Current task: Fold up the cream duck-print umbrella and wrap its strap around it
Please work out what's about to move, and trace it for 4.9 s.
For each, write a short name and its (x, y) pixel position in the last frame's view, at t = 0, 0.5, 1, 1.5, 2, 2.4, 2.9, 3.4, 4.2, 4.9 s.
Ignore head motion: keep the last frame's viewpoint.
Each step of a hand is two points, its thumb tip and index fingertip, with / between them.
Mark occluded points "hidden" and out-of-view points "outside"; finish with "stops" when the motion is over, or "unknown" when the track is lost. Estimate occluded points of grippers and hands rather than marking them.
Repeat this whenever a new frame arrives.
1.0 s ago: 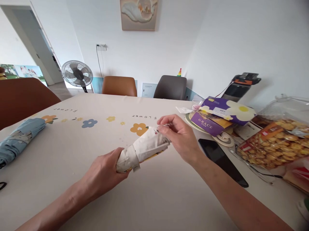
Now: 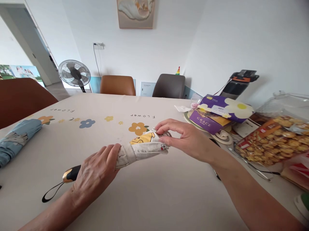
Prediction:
cream duck-print umbrella: (126, 155) (124, 154) (126, 158) (127, 157) (128, 158) (126, 155) (126, 155) (126, 145) (130, 156) (126, 154)
left hand: (112, 158)/(120, 148) (110, 156)/(119, 146) (111, 157)/(122, 147) (112, 156)/(123, 148) (111, 157)/(123, 149) (111, 155)/(120, 146) (111, 155)/(122, 146) (131, 159)/(126, 156) (137, 169)/(136, 162) (130, 156)/(132, 163)
right hand: (162, 135)/(160, 138) (162, 129)/(163, 135) (162, 132)/(164, 141) (167, 136)/(169, 143) (167, 142)/(171, 150) (162, 134)/(165, 140) (161, 129)/(159, 129) (160, 121)/(156, 124) (136, 143)/(128, 149) (135, 143)/(132, 149)

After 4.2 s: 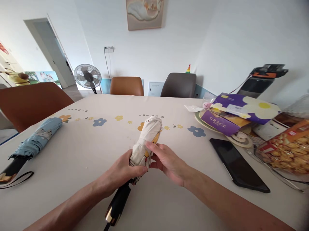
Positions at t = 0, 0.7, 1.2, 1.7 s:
left hand: (147, 167)/(146, 160) (140, 154)/(142, 160) (142, 156)/(140, 160) (139, 155)/(137, 164)
right hand: (147, 141)/(138, 147) (145, 142)/(142, 147) (147, 152)/(145, 156) (147, 153)/(148, 157)

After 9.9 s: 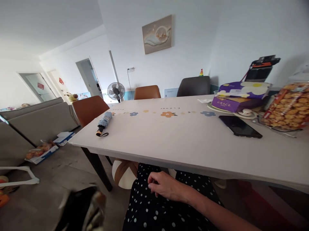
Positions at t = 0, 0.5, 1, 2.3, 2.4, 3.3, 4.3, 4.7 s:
cream duck-print umbrella: hidden hidden hidden (159, 111) (157, 116) (154, 120) (158, 120) (162, 120)
right hand: (152, 184)/(150, 188) (152, 182)/(151, 185) (169, 157)/(167, 160) (174, 127)/(173, 121) (175, 125)/(178, 112) (154, 114)/(157, 117) (176, 115)/(175, 111) (182, 116)/(184, 122)

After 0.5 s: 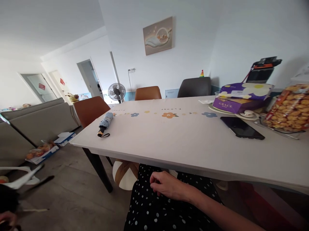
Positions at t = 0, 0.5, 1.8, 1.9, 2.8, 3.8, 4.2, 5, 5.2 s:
cream duck-print umbrella: hidden hidden (160, 112) (159, 118) (155, 121) (160, 121) (163, 121) (167, 124) (163, 124)
right hand: (154, 184)/(152, 188) (171, 159)/(169, 162) (176, 129)/(175, 122) (177, 127)/(180, 114) (155, 116)/(158, 119) (178, 117)/(177, 112) (183, 118)/(185, 124) unknown

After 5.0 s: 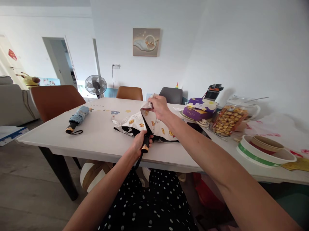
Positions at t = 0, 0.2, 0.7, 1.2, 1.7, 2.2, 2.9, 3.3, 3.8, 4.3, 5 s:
cream duck-print umbrella: (147, 123) (144, 123) (144, 124) (144, 125) (144, 125) (145, 125) (145, 123) (143, 125) stops

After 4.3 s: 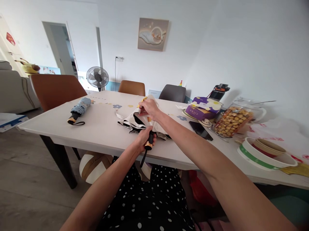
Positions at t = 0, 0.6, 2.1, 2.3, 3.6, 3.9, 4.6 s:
cream duck-print umbrella: (145, 121) (145, 121) (146, 119) (145, 119) (144, 119) (152, 104) (157, 119)
left hand: (153, 126)/(153, 131) (149, 127)/(151, 129) (148, 126)/(151, 129) (149, 126)/(151, 128) (150, 126)/(149, 129) (137, 122)/(134, 130) (158, 128)/(156, 133)
right hand: (138, 104)/(139, 105) (145, 114)/(144, 116) (160, 95)/(162, 97) (155, 97)/(155, 98) (152, 113)/(152, 113) (168, 113)/(163, 114) (164, 120)/(160, 122)

